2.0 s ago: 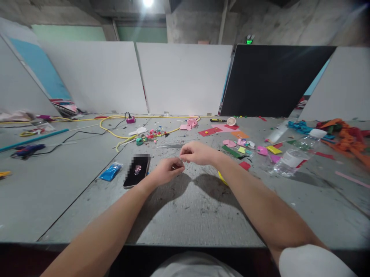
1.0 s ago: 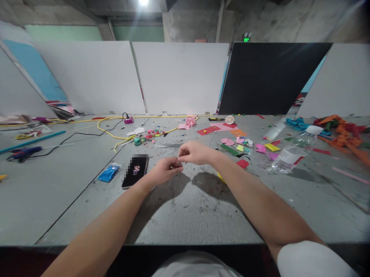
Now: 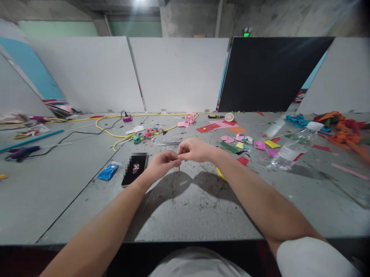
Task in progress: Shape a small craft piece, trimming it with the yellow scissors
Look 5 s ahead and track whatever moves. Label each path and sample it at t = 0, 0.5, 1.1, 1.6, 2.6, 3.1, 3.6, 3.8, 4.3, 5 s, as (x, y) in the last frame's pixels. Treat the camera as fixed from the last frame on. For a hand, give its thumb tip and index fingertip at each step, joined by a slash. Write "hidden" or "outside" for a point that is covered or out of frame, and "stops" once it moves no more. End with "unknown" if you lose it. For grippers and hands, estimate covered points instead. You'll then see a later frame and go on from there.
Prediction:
yellow and red handled scissors: (220, 172) (220, 172) (221, 165) (217, 164) (200, 164) (198, 167) (194, 168) (192, 168) (195, 168) (214, 173)
right hand: (182, 159)/(180, 160) (184, 154)/(186, 153) (221, 169)/(219, 162) (218, 170)/(213, 159) (194, 170)/(199, 160) (198, 170)/(203, 167) (205, 168)/(205, 167) (202, 168)/(202, 163) (198, 170)/(206, 167) (218, 176)/(221, 171)

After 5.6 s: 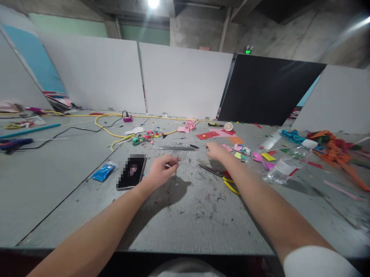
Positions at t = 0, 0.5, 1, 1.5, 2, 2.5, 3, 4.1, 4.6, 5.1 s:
small thin stick-like craft piece: (176, 164) (177, 165) (175, 164) (176, 164) (178, 169) (179, 170) (179, 170) (178, 172) (176, 169) (174, 168)
small whitish strip: hidden hidden hidden (196, 146) (181, 169) (183, 167) (182, 168) (186, 175) hidden hidden
left hand: (178, 165)/(180, 164) (178, 166)/(181, 165) (176, 164)/(178, 162) (178, 164)/(178, 163) (182, 166)/(181, 166) (183, 170)/(180, 171) (183, 170)/(180, 170) (184, 172)/(174, 173) (184, 171)/(172, 173) (183, 169)/(170, 172)
right hand: (209, 153)/(206, 151) (204, 148)/(201, 148) (203, 149)/(200, 150) (196, 148)/(195, 148) (182, 174)/(180, 175) (182, 175)/(179, 176) (180, 176)/(178, 177) (181, 179)/(178, 176) (184, 151)/(180, 149) (184, 149)/(181, 150)

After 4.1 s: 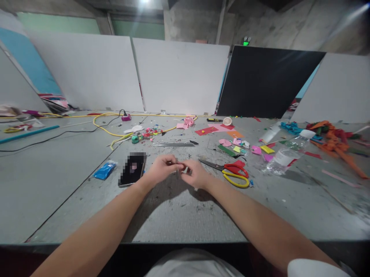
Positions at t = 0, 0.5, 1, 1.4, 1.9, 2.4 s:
small thin stick-like craft piece: (178, 167) (176, 164) (173, 163) stops
right hand: (181, 174)/(178, 171) (183, 147)/(179, 145) stops

